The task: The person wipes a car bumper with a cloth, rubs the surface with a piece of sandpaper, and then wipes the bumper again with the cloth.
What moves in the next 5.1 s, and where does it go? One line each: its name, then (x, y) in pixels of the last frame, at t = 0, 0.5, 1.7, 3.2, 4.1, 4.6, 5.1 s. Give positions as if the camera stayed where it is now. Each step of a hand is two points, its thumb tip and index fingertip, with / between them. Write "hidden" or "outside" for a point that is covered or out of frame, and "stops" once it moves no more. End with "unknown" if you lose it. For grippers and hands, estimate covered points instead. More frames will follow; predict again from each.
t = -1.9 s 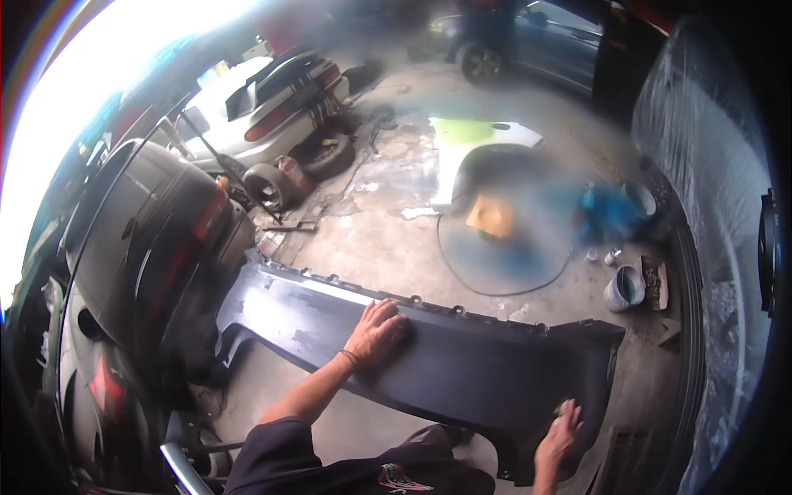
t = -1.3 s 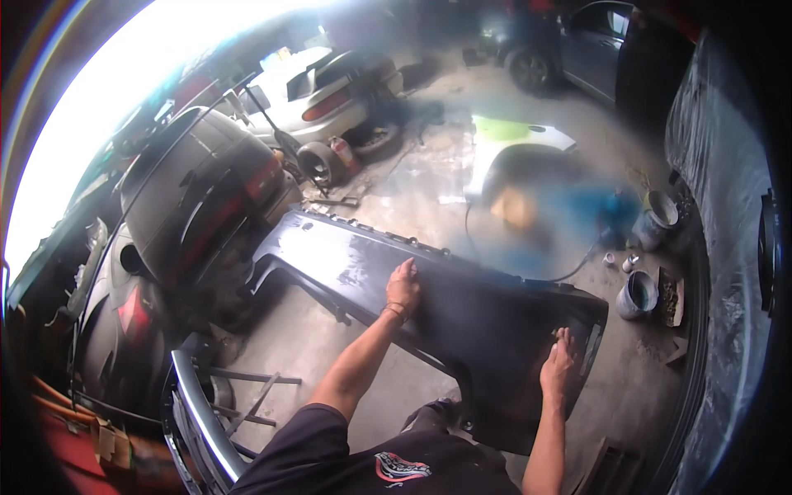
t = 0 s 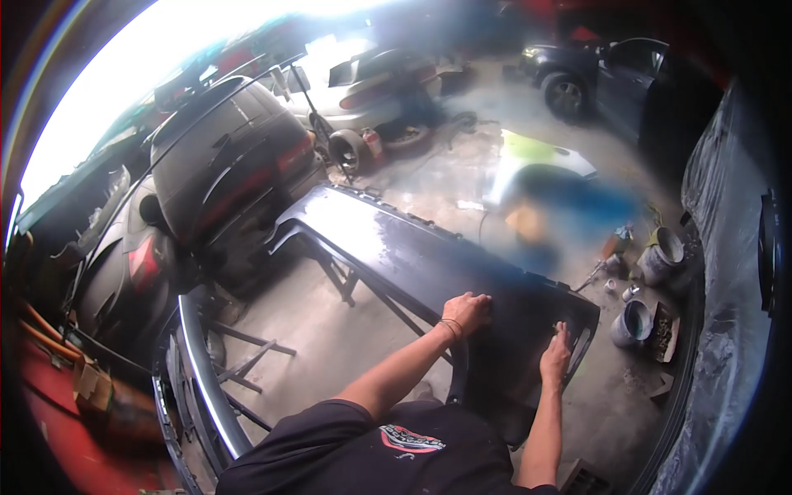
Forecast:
crumpled pink cloth: (485, 304) hidden (325, 206) (296, 203) (292, 202) (304, 211) (327, 229)
piece of sandpaper: (558, 327) (541, 325) (429, 274) (298, 206) (323, 218) (393, 238) (344, 227)
left hand: (487, 317)/(486, 302) (484, 318)/(482, 306) (325, 207)/(325, 203) (297, 205)/(297, 199) (295, 201)/(295, 195) (307, 212)/(310, 211) (335, 225)/(340, 225)
right hand: (551, 339)/(556, 323) (541, 333)/(545, 317) (426, 283)/(421, 271) (293, 219)/(299, 207) (313, 232)/(318, 217) (387, 243)/(396, 239) (345, 222)/(350, 212)

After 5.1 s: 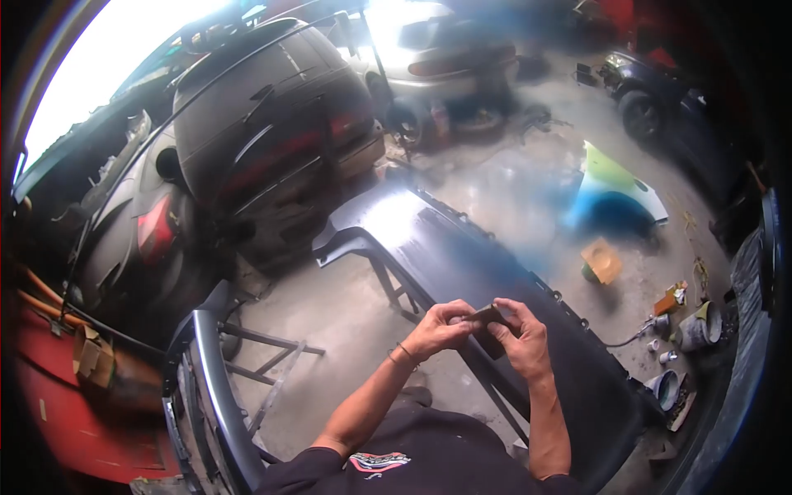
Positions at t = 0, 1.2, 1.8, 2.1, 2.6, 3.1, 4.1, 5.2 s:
crumpled pink cloth: (458, 321) hidden (552, 362) (554, 367) (554, 366) (553, 367) (552, 369) hidden
piece of sandpaper: (489, 327) (512, 314) (473, 279) (457, 265) hidden hidden hidden hidden
left hand: (476, 322)/(478, 318) (511, 302)/(509, 318) (514, 344)/(516, 320) (455, 274)/(461, 257) (505, 310)/(499, 282) (485, 278)/(476, 253) (416, 237)/(412, 224) (353, 217)/(346, 209)
right hand: (494, 322)/(499, 302) (525, 342)/(536, 320) (543, 355)/(555, 344) (547, 361)/(557, 350) (548, 361)/(559, 352) (546, 360)/(557, 352) (548, 362)/(552, 351) (388, 220)/(390, 214)

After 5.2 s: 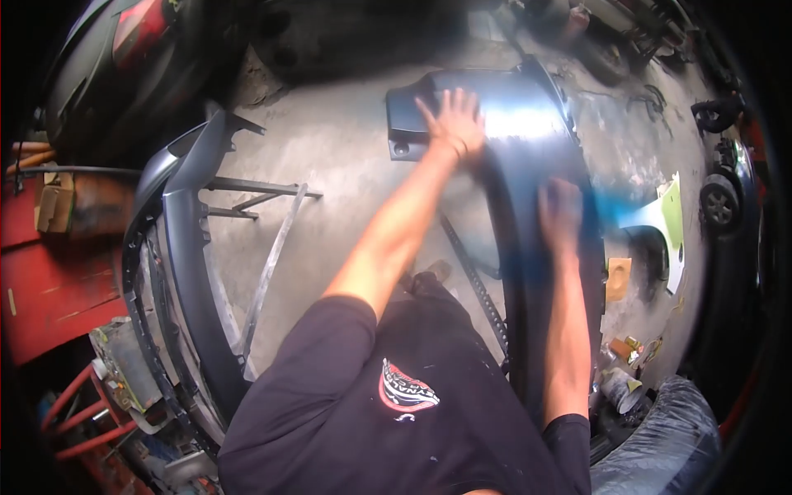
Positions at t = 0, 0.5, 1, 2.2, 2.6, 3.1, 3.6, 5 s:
crumpled pink cloth: hidden hidden (557, 200) (556, 210) (557, 209) (559, 203) (563, 207) (565, 256)
left hand: (492, 129)/(484, 105) (488, 115)/(477, 93) (478, 90)/(472, 73) (506, 107)/(520, 92) (529, 115)/(542, 99) (539, 141)/(553, 124) (561, 170)/(575, 148) (496, 89)/(496, 75)
right hand: (543, 185)/(550, 178) (547, 194)/(556, 185) (554, 190)/(563, 182) (553, 193)/(565, 185) (552, 194)/(566, 187) (556, 197)/(571, 190) (563, 206)/(575, 203) (563, 240)/(574, 237)

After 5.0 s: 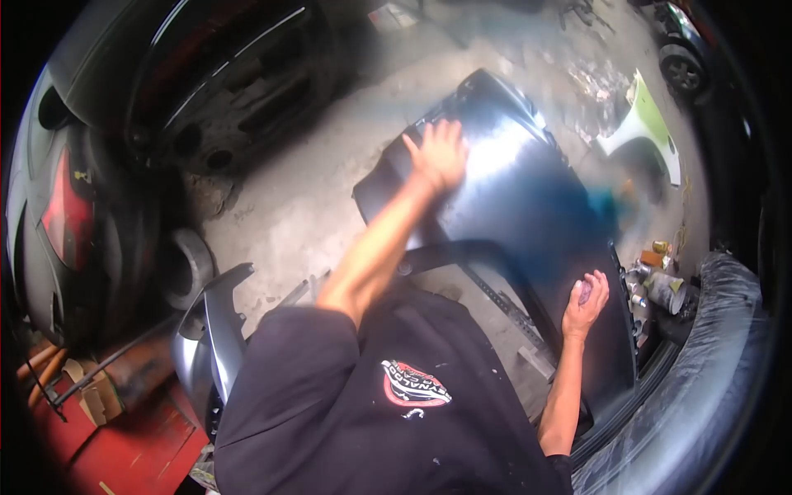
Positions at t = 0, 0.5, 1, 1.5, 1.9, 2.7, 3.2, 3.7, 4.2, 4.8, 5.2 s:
crumpled pink cloth: (584, 292) (584, 292) (583, 284) (601, 326) (611, 354) stops
piece of sandpaper: hidden hidden hidden hidden (605, 349) hidden hidden (577, 245) (569, 245) (556, 305) (580, 314)
left hand: (467, 155)/(459, 129) (439, 183)/(434, 154) (524, 189)/(526, 156) (514, 210)/(516, 185) (585, 349)/(624, 333) (610, 290)/(607, 285) (536, 195)/(532, 159) (514, 181)/(511, 152) stops
right hand: (579, 284)/(588, 276) (580, 283)/(589, 275) (583, 283)/(594, 275) (612, 348)/(625, 347) (623, 344)/(615, 321) (603, 301)/(606, 287) (597, 323)/(603, 307) (562, 254)/(563, 231) (553, 263)/(550, 240) (548, 307)/(550, 285) (580, 309)/(587, 291)

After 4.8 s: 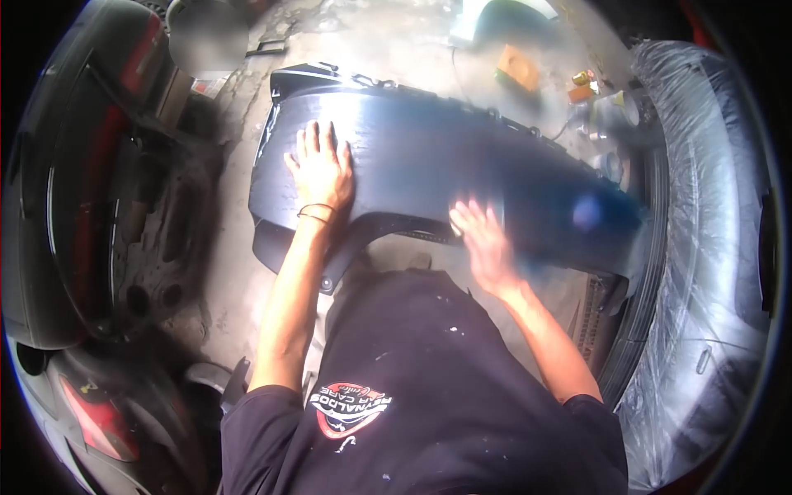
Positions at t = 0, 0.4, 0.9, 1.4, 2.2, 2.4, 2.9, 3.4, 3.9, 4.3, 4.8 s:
crumpled pink cloth: (587, 212) (587, 212) (587, 212) (579, 224) (591, 200) (618, 228) (621, 242) (604, 228) (586, 214) hidden hidden
piece of sandpaper: (475, 219) (511, 206) (548, 193) (567, 212) (590, 237) (594, 242) (610, 244) (624, 246) (645, 250) (645, 242) (645, 232)
left hand: (344, 145)/(326, 122) (346, 146)/(328, 120) (344, 148)/(327, 124) (594, 236)/(612, 221) (613, 221)/(617, 215) (631, 248)/(641, 246) (635, 251)/(638, 247) (611, 232)/(619, 214) (603, 225)/(611, 204) stops
right hand: (467, 227)/(454, 205) (510, 201)/(505, 179) (528, 189)/(528, 169) (582, 271)/(582, 251) (634, 276)/(638, 269) (587, 248)/(588, 236) (615, 241)/(624, 230) (618, 247)/(622, 234) (643, 252)/(646, 241) (647, 238)/(650, 232) (640, 238)/(640, 228)

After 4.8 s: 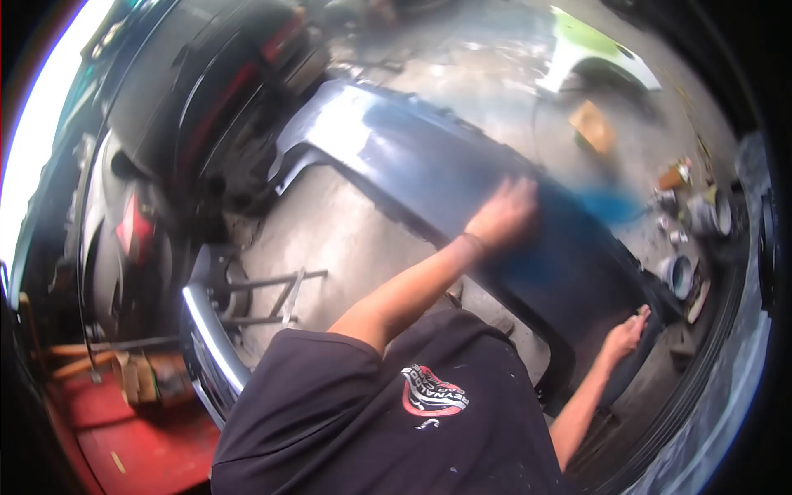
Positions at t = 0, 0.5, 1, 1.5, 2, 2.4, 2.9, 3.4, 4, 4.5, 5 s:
crumpled pink cloth: hidden hidden hidden hidden (521, 221) (523, 215) hidden hidden (581, 381) (573, 402) (574, 403)
piece of sandpaper: (643, 311) (640, 333) hidden hidden hidden (578, 290) hidden hidden hidden hidden hidden
left hand: (524, 222)/(534, 201) (530, 223)/(531, 200) (526, 226)/(533, 203) (529, 220)/(535, 193) (532, 222)/(537, 195) (533, 224)/(540, 201) (590, 288)/(601, 268) (625, 345)/(631, 330) (599, 383)/(594, 376) (588, 402)/(564, 397) (585, 404)/(562, 397)
right hand: (633, 315)/(639, 303) (633, 330)/(639, 318) (619, 327)/(626, 313) (610, 302)/(620, 290) (621, 299)/(628, 286) (572, 302)/(576, 282) (628, 367)/(631, 349) (646, 355)/(651, 335) (630, 374)/(624, 367) (621, 380)/(609, 381) (522, 280)/(498, 277)

